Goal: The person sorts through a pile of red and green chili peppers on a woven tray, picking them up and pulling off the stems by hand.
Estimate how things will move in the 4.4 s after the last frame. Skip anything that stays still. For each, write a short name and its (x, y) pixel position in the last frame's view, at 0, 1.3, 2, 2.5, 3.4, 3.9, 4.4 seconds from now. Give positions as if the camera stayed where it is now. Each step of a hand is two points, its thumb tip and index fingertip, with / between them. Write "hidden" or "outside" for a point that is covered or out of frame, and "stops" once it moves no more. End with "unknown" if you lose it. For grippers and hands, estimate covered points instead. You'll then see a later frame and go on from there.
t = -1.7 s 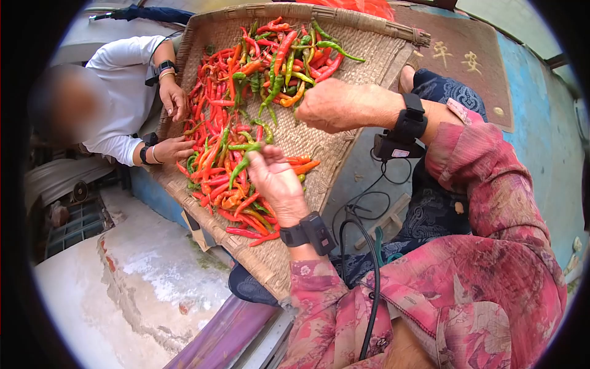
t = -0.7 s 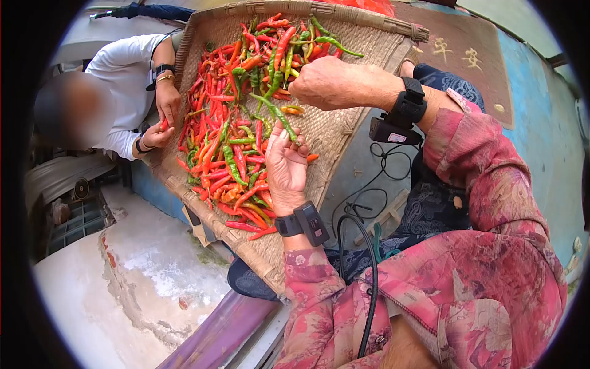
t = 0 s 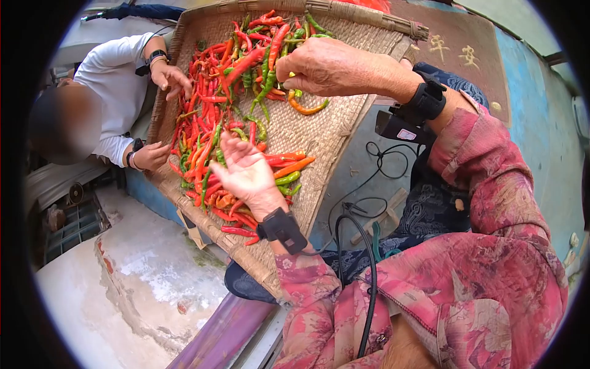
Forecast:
red chili pepper: hidden (256, 80) (274, 105) (281, 126) hidden hidden hidden
orange chili pepper: hidden hidden (268, 79) (268, 79) (266, 92) (188, 150) hidden
left hand: (206, 163)/(222, 136) (221, 106)/(232, 99) (280, 113)/(277, 108) (275, 137)/(279, 140) (285, 94)/(274, 94) (183, 160)/(190, 147) (289, 80)/(273, 71)
right hand: (287, 83)/(291, 78) (307, 85)/(307, 78) (305, 86)/(301, 79) (306, 100)/(305, 96) (313, 70)/(313, 64) (313, 82)/(313, 78) (320, 74)/(318, 68)

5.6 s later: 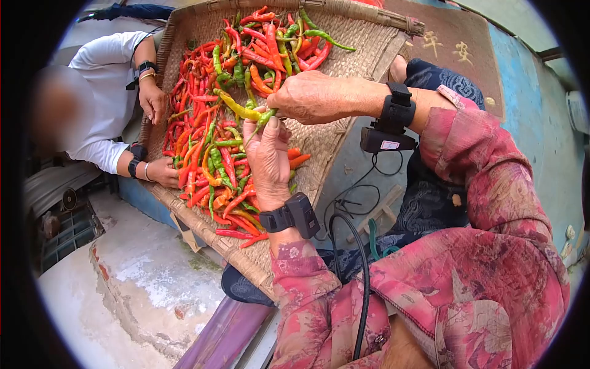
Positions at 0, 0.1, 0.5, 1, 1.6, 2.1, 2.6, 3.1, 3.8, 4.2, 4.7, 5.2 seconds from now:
yellow-green chili pepper: (239, 109) (239, 122) (230, 141) (236, 147) hidden hidden hidden hidden hidden hidden hidden hidden
small green chili pepper: (265, 118) (258, 108) (265, 128) hidden hidden hidden hidden hidden hidden hidden hidden hidden
wrinkled light green chili pepper: hidden hidden (251, 114) (251, 114) (251, 114) (257, 104) (260, 129) (269, 122) hidden hidden hidden hidden
left hand: (270, 117)/(263, 108) (266, 122)/(260, 115) (241, 138)/(248, 127) (257, 139)/(257, 132) (230, 125)/(215, 120) (263, 121)/(255, 120) (275, 137)/(247, 125) (238, 141)/(211, 134) (236, 136)/(226, 136) (237, 120)/(223, 111) (230, 107)/(223, 109) (214, 127)/(216, 124)
right hand: (283, 117)/(286, 105) (277, 109)/(283, 100) (282, 133)/(296, 118) (281, 142)/(281, 130) (276, 95)/(279, 86) (290, 77)/(287, 71) (272, 137)/(272, 118) (273, 85)/(285, 78) (284, 80)/(291, 74) (284, 87)/(288, 80) (291, 85)/(293, 81) (289, 90)/(291, 85)

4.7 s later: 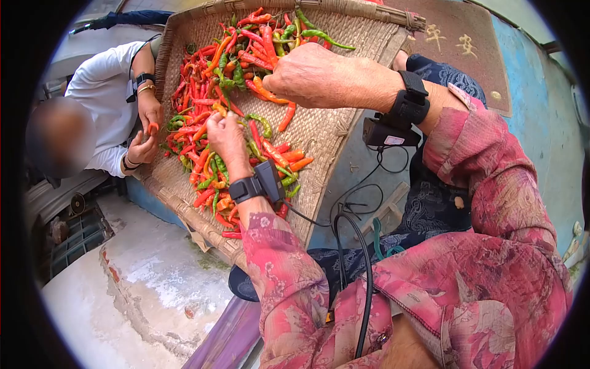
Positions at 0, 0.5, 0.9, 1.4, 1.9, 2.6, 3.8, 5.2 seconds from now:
short orange-red chili pepper: (288, 116) (288, 116) (288, 116) (288, 116) (261, 115) hidden hidden hidden
slender orange chili pepper: hidden hidden hidden hidden hidden hidden (251, 132) (226, 153)
left hand: (230, 111)/(224, 113) (215, 134)/(217, 130) (266, 130)/(248, 120) (246, 125)/(240, 123) (277, 118)/(274, 117) (231, 68)/(212, 66) (255, 136)/(251, 129) (226, 168)/(202, 155)
right hand: (288, 90)/(290, 85) (287, 94)/(289, 89) (294, 96)/(292, 92) (293, 79)/(296, 75) (298, 78)/(298, 72) (297, 74)/(300, 68) (297, 104)/(297, 90) (272, 122)/(271, 118)

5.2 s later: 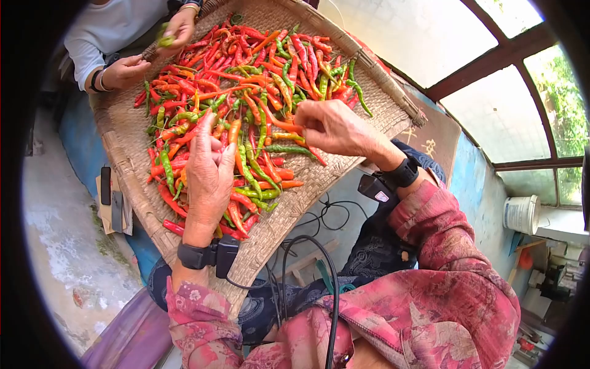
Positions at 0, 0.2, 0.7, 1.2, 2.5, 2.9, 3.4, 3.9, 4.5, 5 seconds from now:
slender orange chili pepper: (234, 132) (234, 135) (178, 120) hidden hidden hidden hidden hidden hidden hidden
orange-red chili pepper: hidden hidden hidden hidden (255, 123) (173, 122) hidden hidden hidden hidden
long orange-red chili pepper: hidden hidden hidden hidden hidden hidden (217, 124) (176, 128) (165, 132) (186, 129)
left hand: (229, 147)/(213, 117) (248, 145)/(257, 139) (175, 131)/(184, 120) (233, 139)/(246, 135) (235, 141)/(239, 133) (165, 132)/(178, 118) (220, 136)/(224, 128) (162, 130)/(173, 126) (166, 128)/(153, 114) (234, 136)/(236, 128)
right hand: (306, 132)/(304, 128) (259, 153)/(258, 147) (280, 96)/(285, 82) (252, 157)/(236, 138) (259, 134)/(264, 130) (270, 107)/(276, 102) (229, 137)/(239, 134) (260, 119)/(263, 113) (247, 122)/(251, 115) (246, 139)/(223, 105)

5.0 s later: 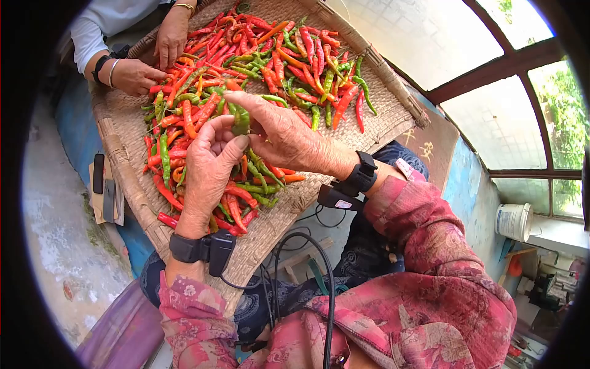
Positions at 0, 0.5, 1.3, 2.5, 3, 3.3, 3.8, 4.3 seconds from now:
curved green chili pepper: (240, 118) (170, 118) (195, 109) stops
thick orange-red chili pepper: hidden hidden hidden (237, 102) (193, 153) (194, 150) (162, 156) (163, 148)
large dark green chili pepper: hidden hidden hidden (264, 118) (240, 143) (246, 143) (202, 116) (216, 128)
long bright green chili pepper: hidden hidden hidden hidden hidden (254, 172) (250, 148) (283, 54)
left hand: (239, 128)/(240, 120) (192, 118)/(197, 106) (223, 123)/(221, 100) (251, 135)/(255, 128) (221, 130)/(237, 123) (231, 133)/(243, 129) (191, 119)/(199, 117) (208, 121)/(216, 106)
right hand: (250, 132)/(230, 95) (283, 72)/(278, 61) (252, 100)/(265, 104) (262, 132)/(262, 106) (267, 93)/(263, 101) (254, 144)/(258, 139) (262, 133)/(263, 162) (305, 84)/(289, 96)

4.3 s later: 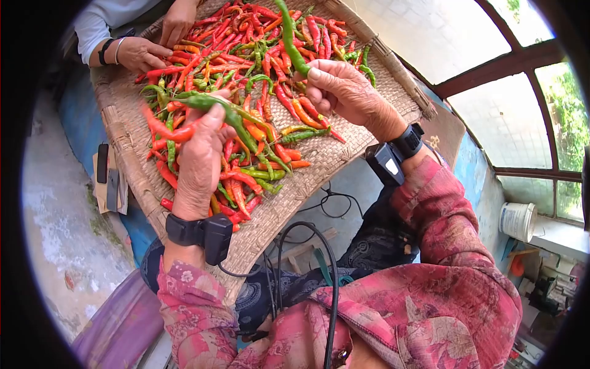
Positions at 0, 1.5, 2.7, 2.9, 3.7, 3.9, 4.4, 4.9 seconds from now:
large dark green chili pepper: (221, 110) (179, 86) hidden hidden hidden hidden hidden hidden
smooth orange chili pepper: hidden hidden (254, 121) (228, 97) hidden hidden hidden hidden
olive green chili pepper: hidden hidden hidden (293, 118) (278, 121) (268, 119) (146, 109) hidden
left hand: (213, 103)/(222, 90) (270, 123)/(264, 104) (254, 117)/(258, 112) (200, 99)/(208, 91) (253, 114)/(258, 108) (272, 123)/(273, 117) (113, 125)/(166, 77) (264, 126)/(271, 126)
right hand: (311, 69)/(296, 81) (275, 103)/(269, 103) (270, 134)/(274, 125) (297, 100)/(299, 95) (280, 100)/(276, 101) (275, 103)/(263, 105) (308, 123)/(309, 118) (291, 103)/(300, 99)

